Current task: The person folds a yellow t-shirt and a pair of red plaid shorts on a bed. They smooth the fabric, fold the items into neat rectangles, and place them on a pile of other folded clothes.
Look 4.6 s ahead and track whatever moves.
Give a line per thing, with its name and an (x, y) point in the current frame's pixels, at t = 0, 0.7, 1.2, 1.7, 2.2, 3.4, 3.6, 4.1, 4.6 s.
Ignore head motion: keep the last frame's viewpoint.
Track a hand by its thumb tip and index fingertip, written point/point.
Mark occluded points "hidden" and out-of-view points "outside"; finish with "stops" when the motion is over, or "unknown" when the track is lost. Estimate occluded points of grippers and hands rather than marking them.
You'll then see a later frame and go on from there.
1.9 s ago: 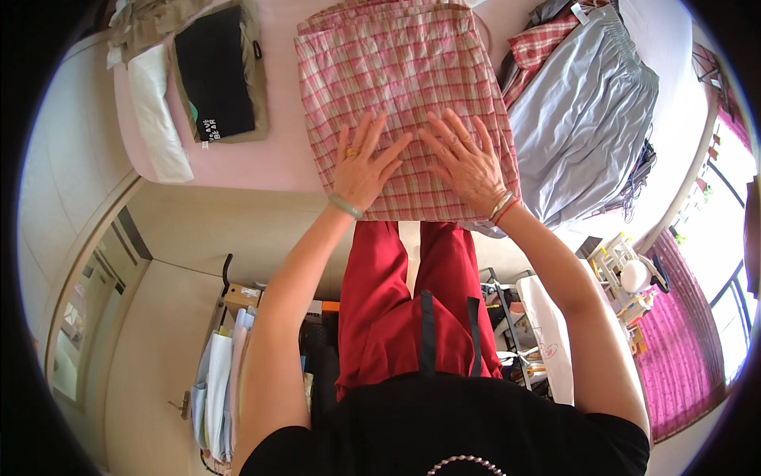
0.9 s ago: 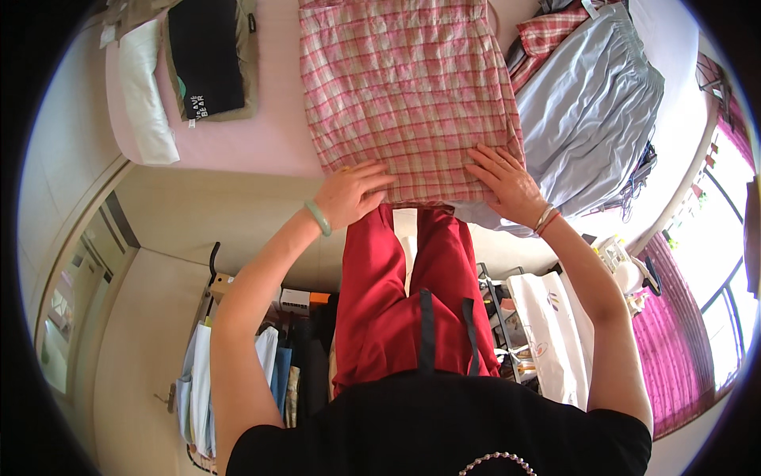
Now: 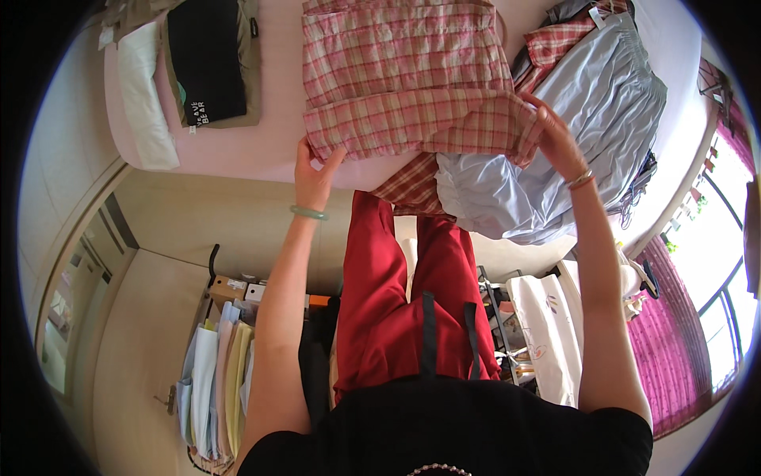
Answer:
pink plaid drawstring pants: (407, 86) (405, 91) (404, 88) (403, 84) (403, 76) (385, 72) (385, 73) (389, 69) (409, 64)
left hand: (335, 145)/(319, 130) (316, 138)/(309, 138) (309, 139)/(296, 129) (381, 145)/(384, 108) (333, 155)/(343, 121) (282, 94)/(286, 91) (287, 86)/(289, 85) (376, 76)/(373, 43) (370, 62)/(360, 19)
right hand: (538, 105)/(522, 94) (517, 125)/(520, 122) (519, 124)/(535, 108) (439, 133)/(438, 98) (472, 142)/(460, 115) (476, 29)/(482, 30) (469, 31)/(471, 26) (377, 79)/(381, 33) (492, 59)/(502, 35)

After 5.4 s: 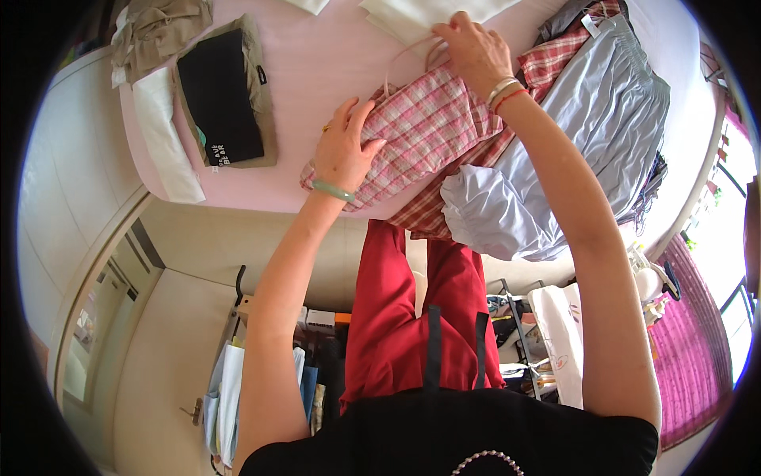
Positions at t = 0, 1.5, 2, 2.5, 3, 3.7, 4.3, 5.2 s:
pink plaid drawstring pants: (407, 133) (408, 138) (409, 144) (399, 132) (405, 125) (402, 126) (403, 131) (428, 167)
left hand: (380, 141)/(372, 105) (416, 188)/(418, 179) (395, 167)/(382, 155) (374, 130)/(356, 101) (365, 119)/(349, 104) (305, 162)/(278, 161) (333, 161)/(294, 147) (433, 247)/(435, 235)
right hand: (457, 47)/(439, 30) (425, 169)/(429, 163) (452, 151)/(453, 123) (399, 135)/(392, 94) (454, 97)/(456, 62) (446, 144)/(455, 152) (471, 133)/(471, 131) (525, 210)/(516, 200)

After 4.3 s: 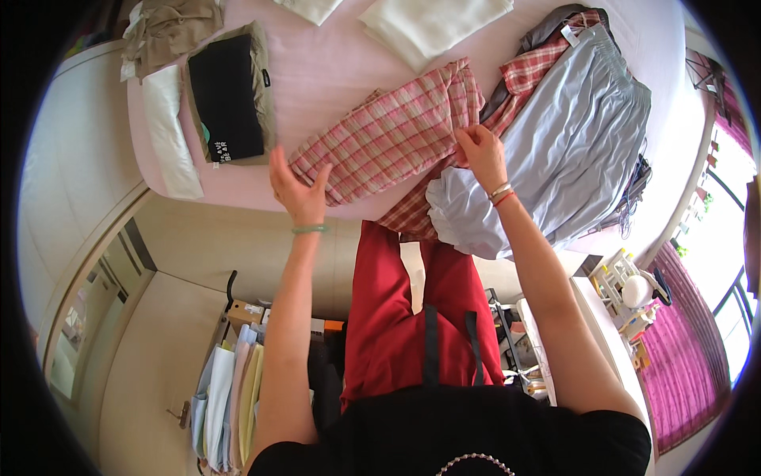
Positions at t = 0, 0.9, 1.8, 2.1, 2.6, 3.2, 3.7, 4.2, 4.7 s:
pink plaid drawstring pants: (392, 136) (415, 168) (410, 172) (419, 172) (416, 175) (428, 247) hidden hidden hidden
left hand: (326, 163)/(290, 148) (420, 245)/(421, 234) (357, 165)/(351, 152) (407, 198)/(402, 187) (387, 146)/(374, 149) (410, 253)/(403, 227) unknown
right hand: (455, 138)/(456, 136) (507, 209)/(498, 200) (436, 165)/(441, 165) (407, 144)/(423, 148) (412, 151)/(420, 140) (457, 244)/(465, 218) unknown

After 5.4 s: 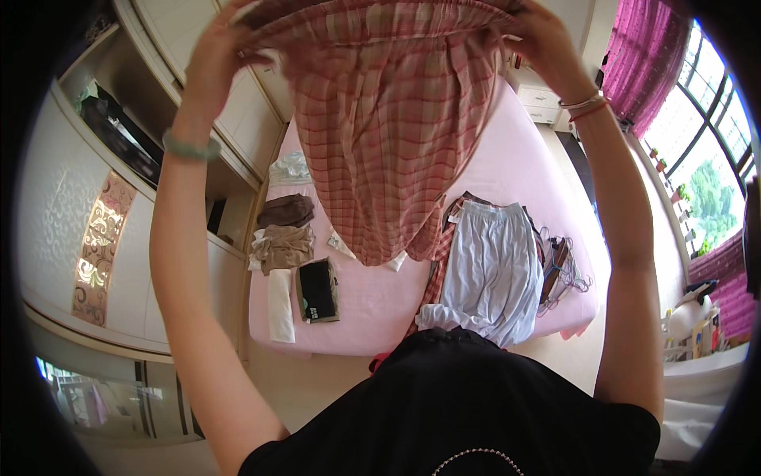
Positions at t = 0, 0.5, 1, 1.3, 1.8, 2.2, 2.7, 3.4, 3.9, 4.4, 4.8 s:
pink plaid drawstring pants: (386, 125) (381, 170) (403, 200) (404, 206) (370, 217) (335, 236) (443, 205) (430, 218) (400, 238) (420, 206) (427, 213)
left hand: (267, 45)/(297, 22) (244, 91)/(281, 44) (284, 75)/(299, 64) (327, 55)/(317, 50) (383, 64)/(382, 23) (272, 97)/(255, 60) (351, 244)/(386, 229) (430, 250)/(437, 232) (350, 184)/(384, 191) (375, 174)/(375, 157) (372, 185)/(373, 162)
right hand: (499, 29)/(480, 22) (502, 84)/(467, 60) (540, 24)/(494, 14) (502, 38)/(498, 27) (398, 89)/(391, 47) (331, 80)/(336, 66) (411, 156)/(401, 152) (455, 171)/(427, 177) (422, 281)/(407, 260) (437, 279)/(427, 261) (463, 191)/(468, 177)

